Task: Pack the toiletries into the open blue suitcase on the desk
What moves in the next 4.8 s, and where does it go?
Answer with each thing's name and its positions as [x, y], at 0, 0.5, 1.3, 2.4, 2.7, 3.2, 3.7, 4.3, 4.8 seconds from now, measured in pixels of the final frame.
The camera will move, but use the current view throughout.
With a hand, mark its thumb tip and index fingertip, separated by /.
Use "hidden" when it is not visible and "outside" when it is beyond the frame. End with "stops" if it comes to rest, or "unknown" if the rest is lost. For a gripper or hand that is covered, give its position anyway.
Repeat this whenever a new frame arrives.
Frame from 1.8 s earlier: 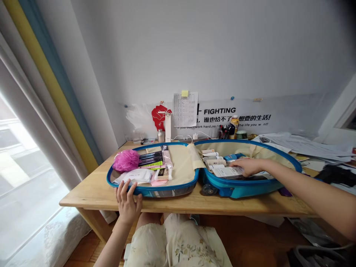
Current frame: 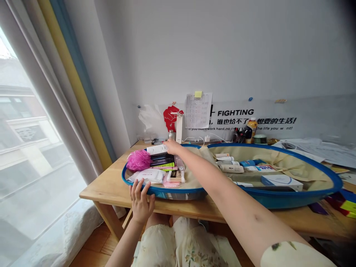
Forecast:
small white stick tube: [244, 185] hidden hidden [167, 160] [161, 163] stops
tall black bottle: [270, 188] [270, 188] [270, 188] [270, 188] [270, 188] hidden hidden [227, 162] [150, 177]
left hand: [151, 192]/[149, 181] [150, 192]/[149, 182] [151, 192]/[149, 181] [150, 192]/[149, 182] [151, 192]/[149, 182] [150, 192]/[148, 181] [150, 192]/[148, 181] [151, 192]/[148, 181] [150, 191]/[142, 181]
right hand: [163, 151]/[163, 146] [176, 149]/[172, 140] unknown

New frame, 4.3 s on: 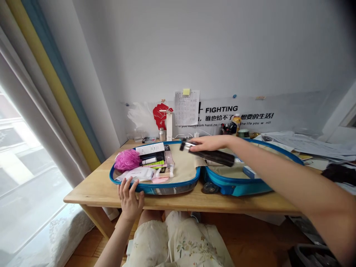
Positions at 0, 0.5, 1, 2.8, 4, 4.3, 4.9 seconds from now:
tall black bottle: [209, 154] [138, 174] [139, 177] stops
white and blue box: [250, 172] [250, 172] [250, 172] [235, 145] [169, 155] stops
left hand: [140, 190]/[137, 179] [139, 189]/[130, 179] [139, 181]/[139, 168] [139, 184]/[140, 171] stops
right hand: [191, 151]/[186, 147] [132, 171]/[129, 162] [133, 172]/[133, 171] [234, 151]/[232, 137] [206, 141]/[206, 141] [223, 160]/[223, 158] [223, 169]/[222, 164]

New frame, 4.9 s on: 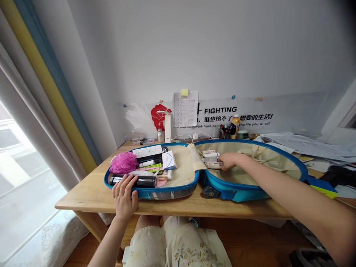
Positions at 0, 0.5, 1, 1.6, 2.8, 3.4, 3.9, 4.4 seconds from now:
beige tube: [214, 165] [217, 157] [173, 159] [146, 168] stops
small white bottle: hidden [211, 155] [211, 155] [211, 155] [209, 153] [149, 156] hidden hidden
right hand: [223, 172]/[221, 166] [224, 160]/[227, 164] [181, 161]/[180, 160] [151, 173]/[154, 169] [210, 157]/[213, 154] [151, 158]/[149, 154] [150, 158]/[151, 159] [200, 146]/[202, 146]

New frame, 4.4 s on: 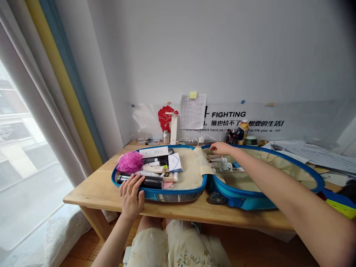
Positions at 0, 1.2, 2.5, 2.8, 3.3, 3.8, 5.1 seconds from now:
small peach and white box: [215, 156] [191, 159] [184, 164] stops
slim white tube: hidden hidden [215, 159] [210, 141] [157, 159] [157, 163] [157, 163]
right hand: [207, 150]/[209, 150] [194, 154]/[190, 155] [212, 156]/[213, 155] [212, 147]/[210, 143] [162, 163]/[161, 159] [165, 155]/[163, 152] [215, 166]/[215, 164]

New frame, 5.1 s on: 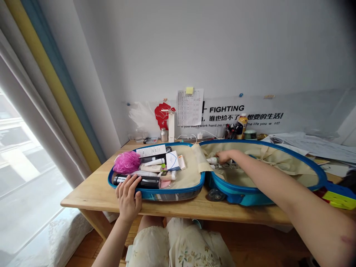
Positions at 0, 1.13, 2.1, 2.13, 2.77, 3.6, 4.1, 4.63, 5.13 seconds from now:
white and green spray bottle: [215, 161] [148, 171] [152, 172] stops
white tube with printed label: hidden hidden hidden hidden [221, 158] [153, 161] [146, 165] stops
right hand: [214, 162]/[214, 160] [157, 173]/[147, 166] unknown

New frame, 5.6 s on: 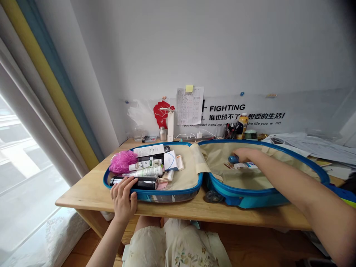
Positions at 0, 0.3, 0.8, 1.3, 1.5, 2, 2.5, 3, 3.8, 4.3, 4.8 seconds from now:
small blue bottle: [234, 152] [233, 147] [153, 153] [145, 158] stops

